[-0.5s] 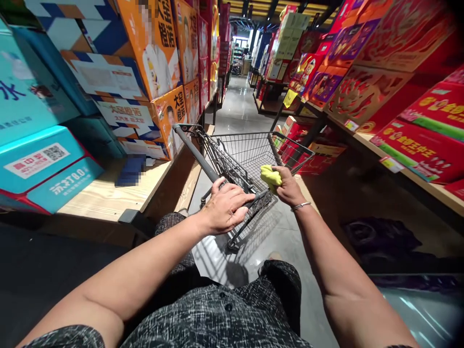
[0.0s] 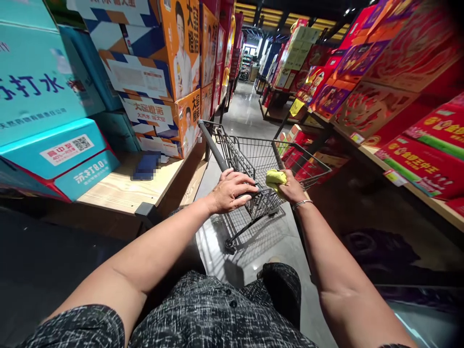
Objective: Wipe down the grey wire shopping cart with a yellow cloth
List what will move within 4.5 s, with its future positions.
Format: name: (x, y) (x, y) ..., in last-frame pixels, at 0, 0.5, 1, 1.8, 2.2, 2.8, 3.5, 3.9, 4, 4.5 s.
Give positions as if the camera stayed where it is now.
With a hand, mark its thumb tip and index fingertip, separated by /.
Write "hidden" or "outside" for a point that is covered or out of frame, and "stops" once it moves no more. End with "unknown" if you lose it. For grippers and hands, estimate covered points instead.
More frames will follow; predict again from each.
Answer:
grey wire shopping cart: (257, 174) (274, 191) (283, 202) (281, 207) (278, 198) (276, 199) (274, 197) (270, 192) (268, 192) (273, 195)
yellow cloth: (276, 179) (260, 173) (284, 188) (260, 174) (243, 145) (240, 173) (261, 184) (280, 144) (275, 167) (287, 160)
left hand: (250, 197)/(257, 192) (216, 161)/(222, 154) (221, 139)/(220, 138) (240, 158)/(229, 134) (238, 156)/(228, 132) (233, 156)/(227, 131) (251, 161)/(252, 149) (250, 163)/(252, 151) (250, 163)/(252, 152) (246, 161)/(249, 156)
right hand: (272, 185)/(277, 174) (257, 178)/(263, 167) (281, 192)/(287, 180) (262, 177)/(260, 165) (246, 152)/(240, 144) (246, 174)/(240, 169) (267, 188)/(260, 186) (279, 154)/(279, 146) (274, 175)/(273, 166) (288, 165)/(284, 165)

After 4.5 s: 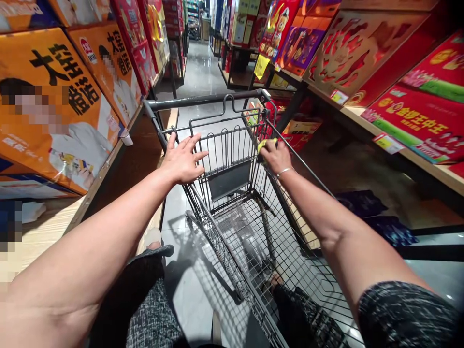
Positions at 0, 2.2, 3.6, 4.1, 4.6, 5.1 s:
grey wire shopping cart: (255, 213) (264, 222) (255, 219) (254, 223) (251, 220) (245, 215)
yellow cloth: (264, 146) (229, 236) (230, 263) (225, 256) (277, 233) (295, 211)
left hand: (205, 167)/(210, 156) (207, 146)/(207, 142) (203, 150)/(201, 142) (224, 184)/(223, 177) (221, 183)/(224, 178) (214, 172)/(209, 170)
right hand: (266, 152)/(260, 152) (235, 246)/(226, 242) (224, 264)/(221, 247) (224, 260)/(218, 244) (278, 239)/(272, 239) (287, 226)/(283, 226)

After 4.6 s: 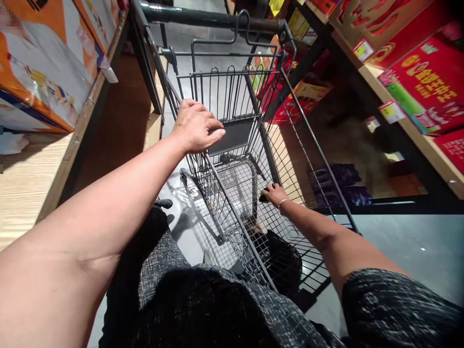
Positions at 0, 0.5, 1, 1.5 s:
yellow cloth: (267, 191) (288, 172) (248, 200) (219, 214)
left hand: (225, 132)/(227, 130) (218, 120)/(210, 121) (215, 116)/(211, 120) (209, 128)/(211, 125)
right hand: (267, 196)/(261, 196) (279, 184)/(274, 185) (247, 211)/(240, 208) (211, 211)/(213, 201)

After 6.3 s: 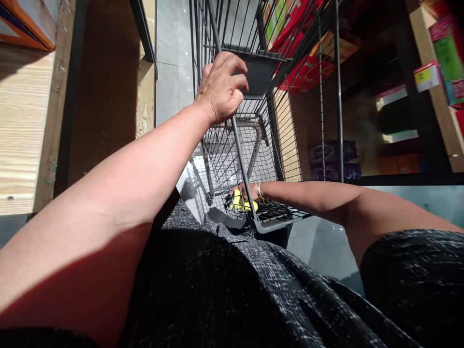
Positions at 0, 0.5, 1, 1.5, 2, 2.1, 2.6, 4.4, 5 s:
grey wire shopping cart: (265, 121) (269, 124) (269, 120) (266, 120) (274, 121) (276, 114) (274, 108) (405, 180) hidden
yellow cloth: (243, 201) (271, 205) (298, 193) (261, 205) (286, 204) (300, 200) (334, 131) (259, 177) hidden
left hand: (245, 97)/(255, 93) (247, 97)/(254, 94) (242, 101)/(252, 96) (240, 100)/(250, 95) (255, 110)/(245, 111) (263, 118)/(251, 115) (296, 166)/(292, 130) (247, 198)/(240, 113) unknown
right hand: (238, 206)/(231, 200) (262, 210)/(247, 194) (296, 197)/(290, 193) (269, 218)/(255, 209) (288, 213)/(282, 195) (300, 207)/(295, 190) (336, 137)/(346, 115) unknown

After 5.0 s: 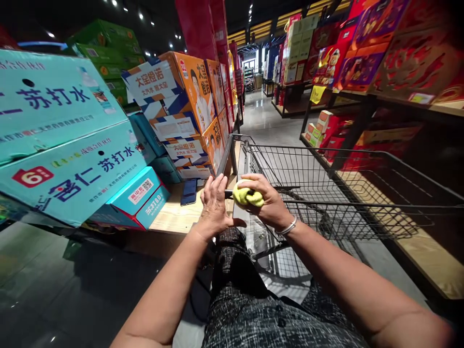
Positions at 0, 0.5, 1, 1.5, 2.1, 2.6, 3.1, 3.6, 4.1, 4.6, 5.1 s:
grey wire shopping cart: (319, 193) (318, 191) (317, 189) (325, 190) (322, 191) (324, 190) (325, 187) (322, 187) (318, 186) (308, 181) (303, 181)
yellow cloth: (247, 196) (227, 195) (265, 210) (248, 191) (288, 195) (308, 196) (272, 197) (291, 230) (289, 195) (291, 197) (376, 193)
right hand: (237, 204)/(236, 191) (227, 207)/(215, 210) (265, 225)/(258, 225) (247, 203)/(238, 198) (290, 205)/(279, 191) (316, 208)/(300, 193) (270, 205)/(263, 197) (287, 237)/(280, 234) (284, 206)/(275, 202) (288, 205)/(281, 199) (380, 201)/(365, 185)

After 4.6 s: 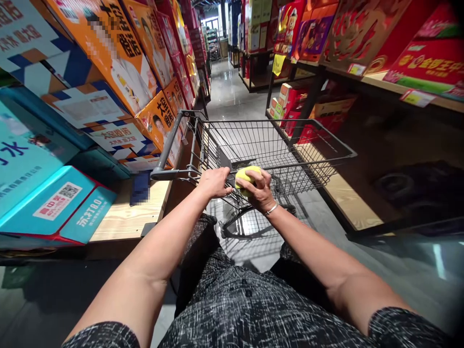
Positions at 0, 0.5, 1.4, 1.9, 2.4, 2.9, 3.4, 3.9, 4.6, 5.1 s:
grey wire shopping cart: (257, 162) (253, 163) (264, 161) (264, 162) (266, 164) (267, 162) (263, 161) (260, 162) stops
yellow cloth: (246, 179) (316, 165) (265, 195) (276, 166) (293, 168) (311, 170) (284, 204) (334, 177) (360, 182) (362, 186)
left hand: (233, 188)/(226, 179) (235, 189)/(226, 179) (240, 179)/(244, 169) (235, 174)/(240, 168) (236, 173)/(240, 170) (251, 177)/(252, 167) (261, 181)/(266, 172) stops
right hand: (245, 187)/(238, 182) (319, 172)/(308, 158) (261, 202)/(252, 200) (267, 178)/(262, 172) unknown

